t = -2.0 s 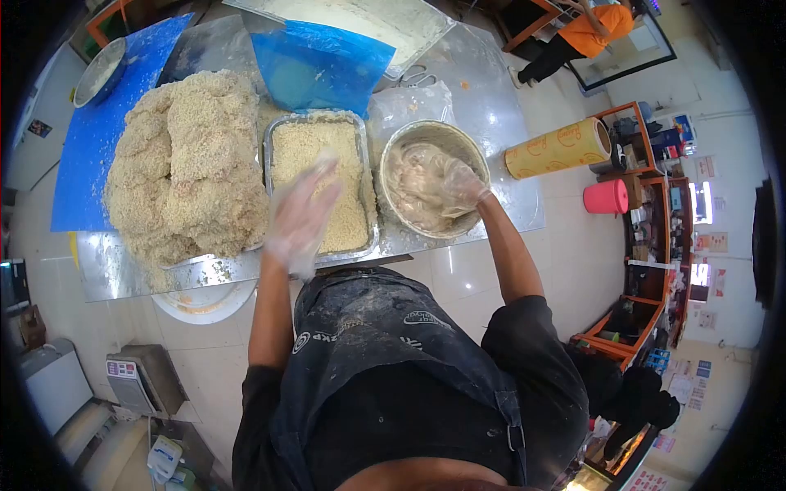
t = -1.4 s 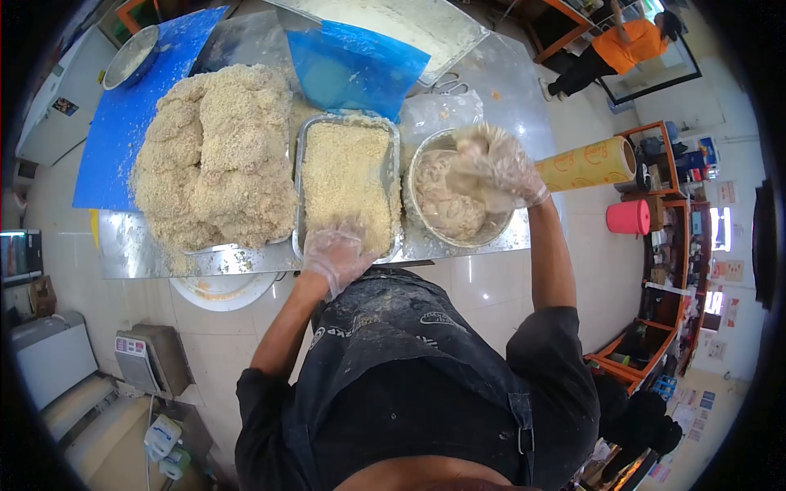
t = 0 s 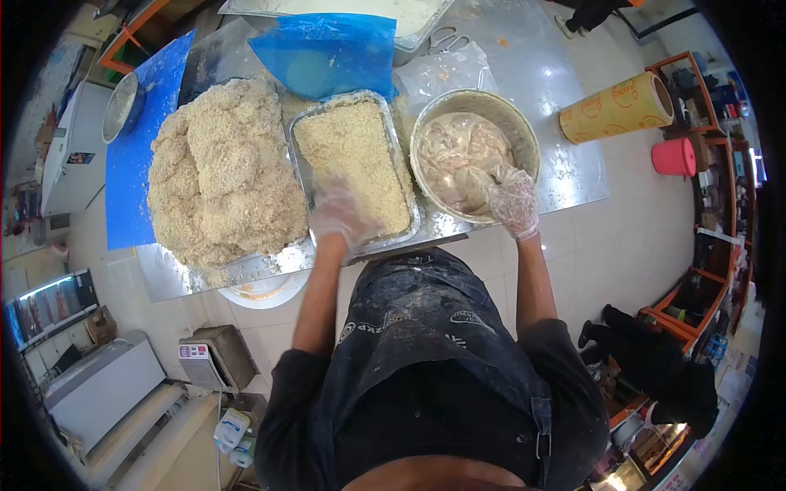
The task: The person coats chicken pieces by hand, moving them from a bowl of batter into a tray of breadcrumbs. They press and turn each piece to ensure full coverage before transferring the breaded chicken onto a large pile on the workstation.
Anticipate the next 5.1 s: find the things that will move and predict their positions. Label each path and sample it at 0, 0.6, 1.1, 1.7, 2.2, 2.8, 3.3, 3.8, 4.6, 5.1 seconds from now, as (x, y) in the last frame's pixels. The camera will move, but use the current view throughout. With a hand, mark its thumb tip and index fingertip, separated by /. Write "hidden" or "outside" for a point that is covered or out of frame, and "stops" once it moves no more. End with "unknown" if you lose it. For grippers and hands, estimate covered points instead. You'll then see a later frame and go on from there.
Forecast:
chicken piece: (348, 153) (348, 153) (350, 156) (350, 156) (358, 157) (353, 155) (354, 162) (354, 162) (350, 163) (346, 171)
left hand: (379, 214)/(337, 168) (363, 171)/(362, 136) (354, 184)/(317, 149) (400, 207)/(385, 169) (381, 171)/(381, 143) (359, 151)/(328, 133) (346, 158)/(324, 121) (394, 209)/(388, 197) (368, 186)/(336, 165) (380, 194)/(353, 152)

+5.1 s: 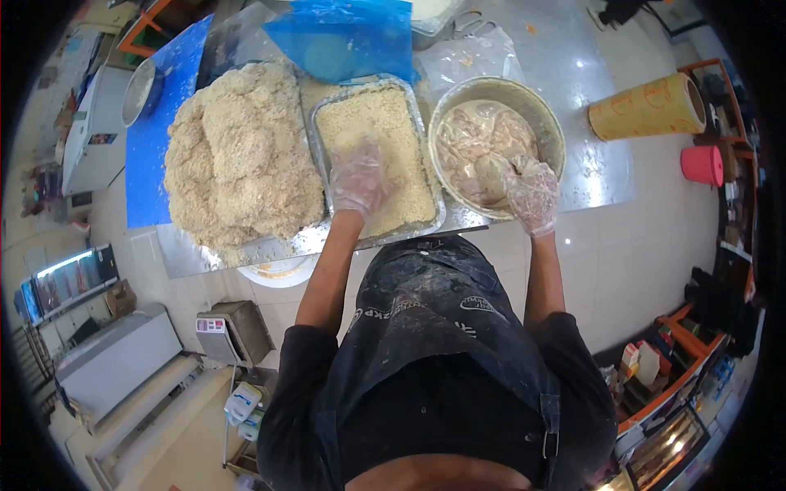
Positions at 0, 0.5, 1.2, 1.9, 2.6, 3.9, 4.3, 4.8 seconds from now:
chicken piece: (362, 157) (361, 151) (194, 207) (193, 222) (193, 222) hidden hidden hidden
left hand: (398, 181)/(371, 138) (366, 159)/(354, 139) (203, 198)/(175, 177) (289, 239)/(277, 218) (320, 174)/(315, 168) (287, 206)/(250, 166) (379, 200)/(366, 166) (398, 112)/(386, 94)
right hand: (507, 170)/(512, 165) (510, 168)/(514, 165) (509, 171)/(515, 160) (495, 149)/(491, 137) (510, 160)/(507, 144) (477, 134)/(481, 121) (484, 154)/(480, 147) (485, 118)/(487, 112)

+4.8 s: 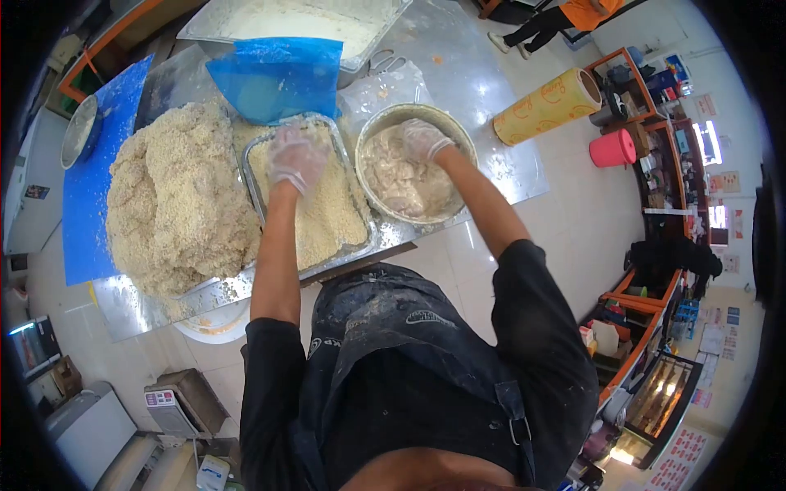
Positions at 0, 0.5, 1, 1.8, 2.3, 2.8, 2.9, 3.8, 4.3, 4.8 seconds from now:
chicken piece: (408, 145) (429, 141) (365, 85) (298, 180) (305, 182) (299, 174) (298, 166) (293, 182) stops
left hand: (324, 145)/(312, 131) (339, 229)/(324, 212) (337, 218)/(323, 196) (308, 173)/(270, 157) (321, 189)/(305, 175) (304, 164)/(292, 140) (297, 164)/(291, 141) (308, 181)/(287, 160) (326, 242)/(304, 228) (328, 200)/(296, 162)
right hand: (401, 143)/(402, 138) (419, 147)/(428, 142) (357, 91)/(367, 88) (417, 183)/(417, 175) (415, 193)/(417, 182) stops

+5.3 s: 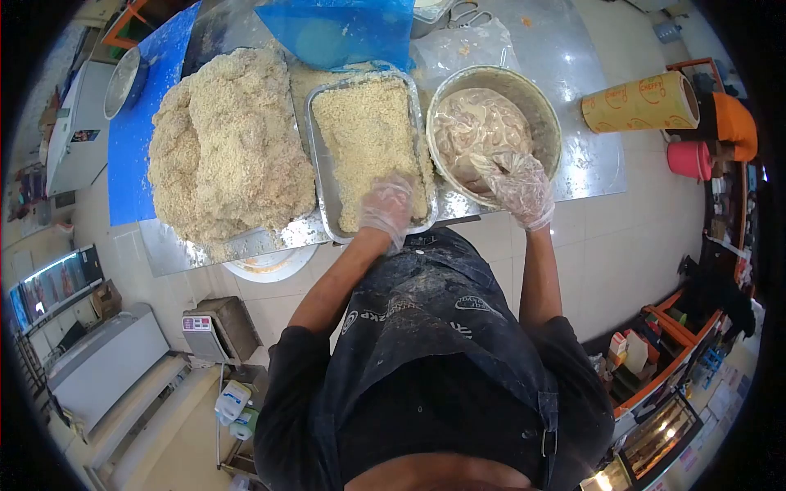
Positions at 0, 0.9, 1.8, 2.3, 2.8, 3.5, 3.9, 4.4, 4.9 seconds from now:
chicken piece: (365, 141) (357, 148) (354, 129) (356, 120) (351, 136) (288, 118) (155, 160) (165, 171) hidden
left hand: (403, 196)/(405, 181) (398, 170)/(358, 122) (371, 108)/(336, 89) (339, 94)/(317, 79) (386, 166)/(360, 123) (322, 117)/(313, 91) (163, 163)/(163, 134) (149, 204)/(135, 195) (152, 243)/(128, 215)
right hand: (489, 169)/(494, 161) (492, 170)/(499, 169) (486, 167)/(490, 154) (492, 176)/(498, 167) (494, 172)/(497, 163) (495, 167)/(500, 158) (497, 166)/(500, 156) (502, 174)/(496, 160) (458, 155)/(451, 143)

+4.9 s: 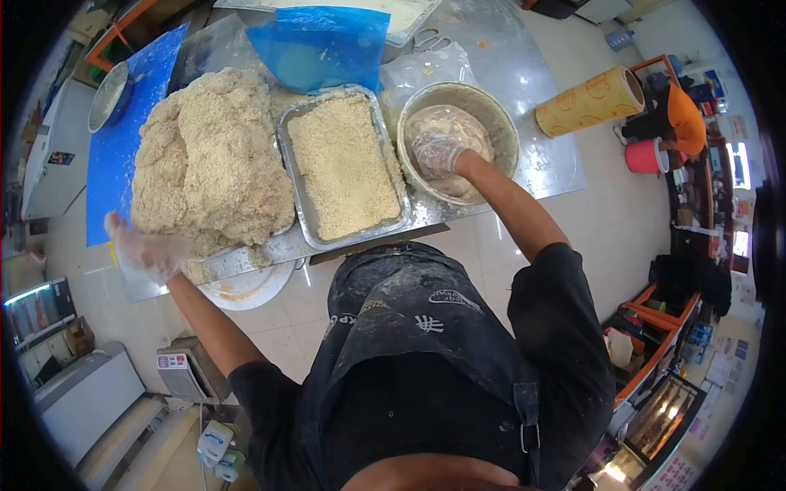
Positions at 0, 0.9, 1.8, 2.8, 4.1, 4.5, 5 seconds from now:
chicken piece: hidden hidden hidden (470, 127) (466, 134) (440, 127) (431, 143)
left hand: (136, 248)/(111, 219) (179, 307)/(168, 267) (200, 315)/(189, 271) (218, 309)/(197, 262) (209, 287)/(216, 254) (213, 294)/(218, 261) (250, 281)/(254, 223)
right hand: (425, 166)/(419, 156) (445, 129)/(449, 119) (437, 136)/(432, 126) (468, 126)/(463, 121) (463, 139)/(461, 136) (437, 124)/(440, 116) (416, 147)/(416, 133)

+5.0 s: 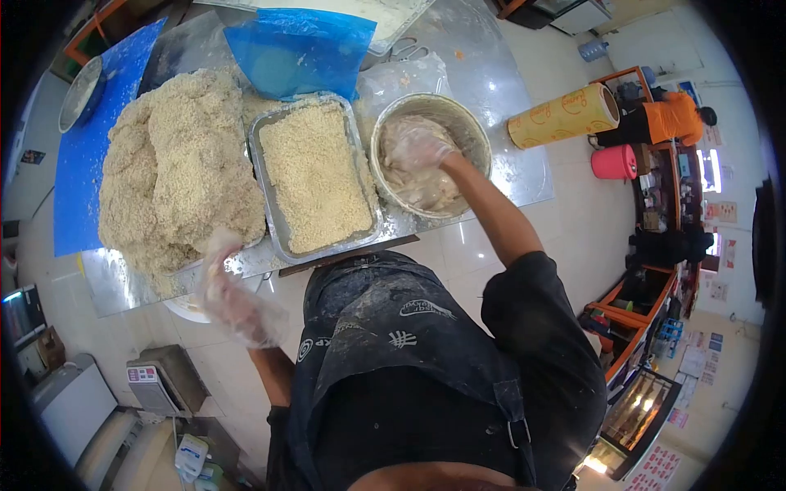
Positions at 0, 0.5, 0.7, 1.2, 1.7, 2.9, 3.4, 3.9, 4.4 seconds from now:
chicken piece: (405, 155) (460, 141) (469, 137) (448, 122) (398, 97) (323, 172) (333, 137) (307, 144) (312, 164)
left hand: (230, 306)/(229, 242) (354, 147)/(339, 149) (349, 185)/(332, 175) (336, 220)/(330, 196) (319, 217)/(297, 196) (341, 232)/(297, 200) (340, 231)/(297, 199) (342, 232)/(298, 200) (331, 170)/(295, 157)
right hand: (389, 159)/(390, 143) (452, 149)/(452, 132) (460, 149)/(458, 137) (450, 124)/(441, 114) (395, 95)/(394, 76) (324, 177)/(321, 174) (328, 133)/(319, 125) (308, 159)/(315, 147) (426, 163)/(421, 150)

